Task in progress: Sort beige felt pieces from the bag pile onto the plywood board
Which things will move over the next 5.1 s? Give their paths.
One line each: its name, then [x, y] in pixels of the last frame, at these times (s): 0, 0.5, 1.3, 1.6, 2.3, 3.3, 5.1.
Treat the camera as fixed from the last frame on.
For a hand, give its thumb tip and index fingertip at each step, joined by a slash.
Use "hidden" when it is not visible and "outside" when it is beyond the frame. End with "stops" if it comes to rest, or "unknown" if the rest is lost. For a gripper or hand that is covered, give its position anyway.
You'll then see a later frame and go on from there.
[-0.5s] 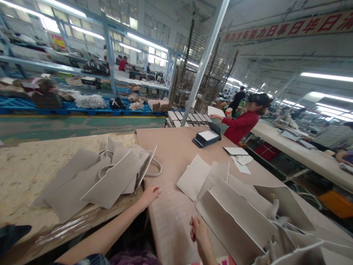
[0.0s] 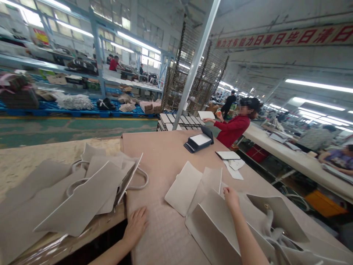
beige felt bag panel with handle: [130, 179] [130, 179] [130, 179] [130, 179] [137, 189] outside [140, 243]
left hand: [145, 222]/[148, 212] [150, 210]/[154, 202] [148, 210]/[152, 201] [139, 222]/[144, 210] [105, 222]/[112, 219] outside outside
right hand: [224, 189]/[222, 192] [215, 180]/[215, 183] [215, 179]/[213, 181] [209, 181]/[207, 184] unknown

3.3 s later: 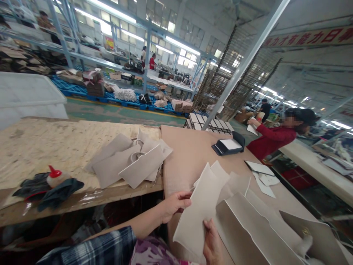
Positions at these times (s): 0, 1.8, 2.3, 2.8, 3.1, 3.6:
beige felt bag panel with handle: [197, 210] [213, 187] [239, 192] [283, 202] stops
beige felt bag panel with handle: [142, 166] [142, 166] [147, 163] [177, 185] [184, 201] [183, 211]
left hand: [194, 204]/[196, 196] [185, 205]/[180, 213] [144, 156]/[145, 150] [176, 166]/[176, 165] [188, 180]/[186, 178] unknown

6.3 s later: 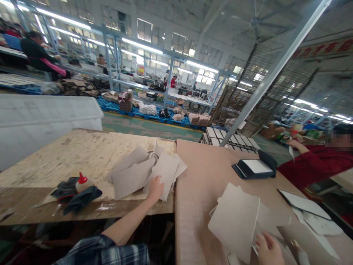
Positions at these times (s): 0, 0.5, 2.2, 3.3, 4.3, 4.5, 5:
beige felt bag panel with handle: [215, 225] [229, 207] hidden [215, 203] stops
beige felt bag panel with handle: [164, 174] [178, 178] [229, 252] hidden [260, 255] stops
beige felt bag panel with handle: hidden hidden [174, 184] [169, 174] [184, 207] [186, 211] [181, 221]
left hand: [164, 182]/[165, 178] [175, 179]/[175, 181] [202, 228]/[198, 235] [176, 191]/[175, 184] [191, 235]/[186, 209] [189, 238]/[190, 217] [176, 225]/[175, 218]

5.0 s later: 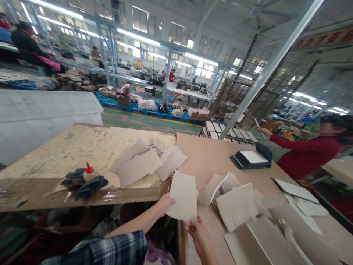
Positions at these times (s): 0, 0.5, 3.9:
beige felt bag panel with handle: [183, 197] [207, 220] [256, 202]
beige felt bag panel with handle: [172, 163] [172, 163] [180, 165]
left hand: [179, 200]/[177, 196] [187, 206]/[192, 207] [188, 163]/[189, 164]
right hand: [191, 220]/[193, 215] [239, 212]/[252, 202] [210, 183]/[207, 185]

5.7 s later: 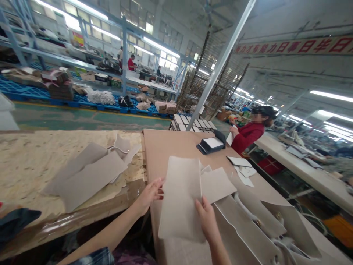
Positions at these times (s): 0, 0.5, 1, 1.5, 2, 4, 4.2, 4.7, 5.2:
beige felt bag panel with handle: [181, 199] [216, 183] [216, 183] [216, 183] [216, 183] hidden hidden hidden hidden
beige felt bag panel with handle: [93, 180] [88, 175] [100, 165] [163, 181] [162, 215] [225, 186] stops
beige felt bag panel with handle: [131, 154] [131, 154] [131, 154] [131, 154] [131, 154] [144, 148] [143, 145] [174, 168] [178, 172]
left hand: [162, 181]/[164, 181] [107, 176]/[110, 166] [102, 168]/[106, 170] [167, 207]/[171, 207] [153, 198]/[153, 195] [140, 156]/[143, 152] [138, 152]/[137, 151] [161, 187]/[161, 183] [165, 201]/[167, 197]

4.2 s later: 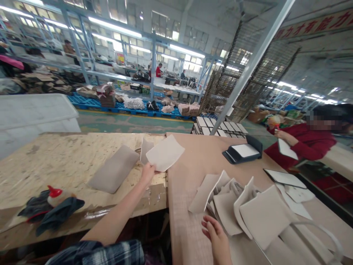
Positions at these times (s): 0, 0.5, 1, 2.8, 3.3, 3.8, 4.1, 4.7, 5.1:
beige felt bag panel with handle: [165, 153] [202, 213] [211, 241] [247, 233] [289, 235] stops
beige felt bag panel with handle: [146, 150] [146, 150] [146, 150] [146, 150] [161, 163] [184, 181] [205, 197] [216, 224] [188, 249]
left hand: [159, 164]/[158, 162] [182, 224]/[183, 214] [187, 254]/[190, 240] [188, 248]/[192, 232] unknown
right hand: [209, 221]/[206, 220] [207, 231]/[207, 217] [209, 250]/[207, 240] [242, 238]/[243, 232] unknown

